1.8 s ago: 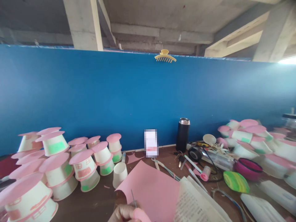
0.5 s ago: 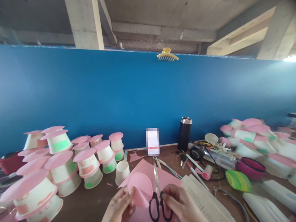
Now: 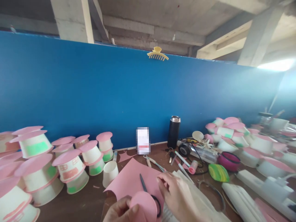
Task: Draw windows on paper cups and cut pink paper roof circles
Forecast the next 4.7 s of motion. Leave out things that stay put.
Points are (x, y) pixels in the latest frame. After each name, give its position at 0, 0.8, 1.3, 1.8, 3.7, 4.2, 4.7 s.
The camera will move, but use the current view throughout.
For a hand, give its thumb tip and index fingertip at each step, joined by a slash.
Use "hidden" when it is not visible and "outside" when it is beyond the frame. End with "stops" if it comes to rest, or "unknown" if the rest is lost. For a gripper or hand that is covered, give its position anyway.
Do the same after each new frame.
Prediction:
pink paper circle: (133, 195) (140, 204) (141, 203) (139, 199) (141, 205) (141, 206) (137, 208)
white marker with pink cap: (184, 171) (184, 171) (179, 159) (173, 145) (176, 167) stops
right hand: (161, 178)/(158, 181) (178, 162)/(178, 157) unknown

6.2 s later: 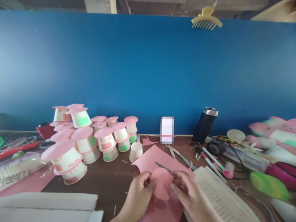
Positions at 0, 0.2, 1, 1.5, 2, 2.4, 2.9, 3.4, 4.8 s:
pink paper circle: (162, 184) (164, 190) (166, 193) (164, 190) (163, 190) (166, 193) (164, 194) (162, 196) (162, 195)
pink glue stick: (228, 170) (228, 170) (228, 170) (228, 170) (228, 170) (221, 169) (204, 166) (177, 182) (172, 189)
left hand: (158, 178)/(154, 188) (157, 185)/(155, 193) (161, 199)/(167, 192) (158, 188)/(162, 194) (159, 188)/(163, 194) (159, 188)/(162, 194) (161, 184)/(161, 195) (158, 183)/(157, 193) (158, 183)/(156, 194)
right hand: (172, 182)/(170, 174) (172, 187)/(170, 177) (170, 186)/(168, 178) (208, 157)/(206, 155) (237, 173)/(220, 162) unknown

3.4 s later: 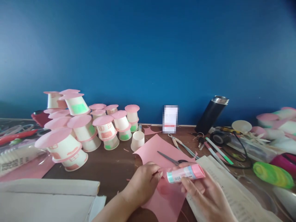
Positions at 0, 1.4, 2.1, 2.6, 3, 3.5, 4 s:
pink glue stick: (185, 174) (176, 179) (175, 184) (175, 191) (176, 192) (179, 178) (172, 183)
right hand: (183, 176)/(179, 167) (175, 183)/(173, 176) (176, 188)/(172, 179) (179, 194)/(171, 190) (179, 195)/(173, 193) (181, 177)/(179, 180) (172, 184)/(171, 187)

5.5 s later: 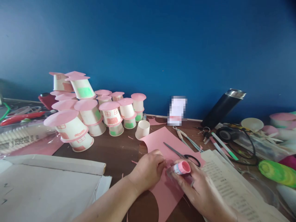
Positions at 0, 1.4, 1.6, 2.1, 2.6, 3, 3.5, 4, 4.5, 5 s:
pink glue stick: (179, 169) (180, 170) (177, 171) (188, 170) (178, 170) (192, 170) (180, 176) (192, 171) (179, 170) (179, 170)
right hand: (176, 171)/(173, 164) (177, 173)/(176, 168) (175, 176)/(172, 168) (185, 171)/(183, 168) (174, 175)/(172, 170) (190, 170)/(187, 167) (176, 178)/(177, 179) (187, 168)/(185, 172) (176, 175)/(173, 166) (178, 167)/(180, 171)

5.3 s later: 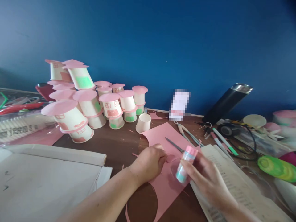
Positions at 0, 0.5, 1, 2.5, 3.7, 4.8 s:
pink glue stick: (186, 164) (175, 166) (179, 167) (181, 160) (215, 146) (175, 155)
right hand: (183, 159)/(184, 166) (171, 164)/(175, 166) (175, 161)/(177, 167) (176, 161)/(180, 163) (209, 143)/(205, 141) (172, 156)/(175, 158)

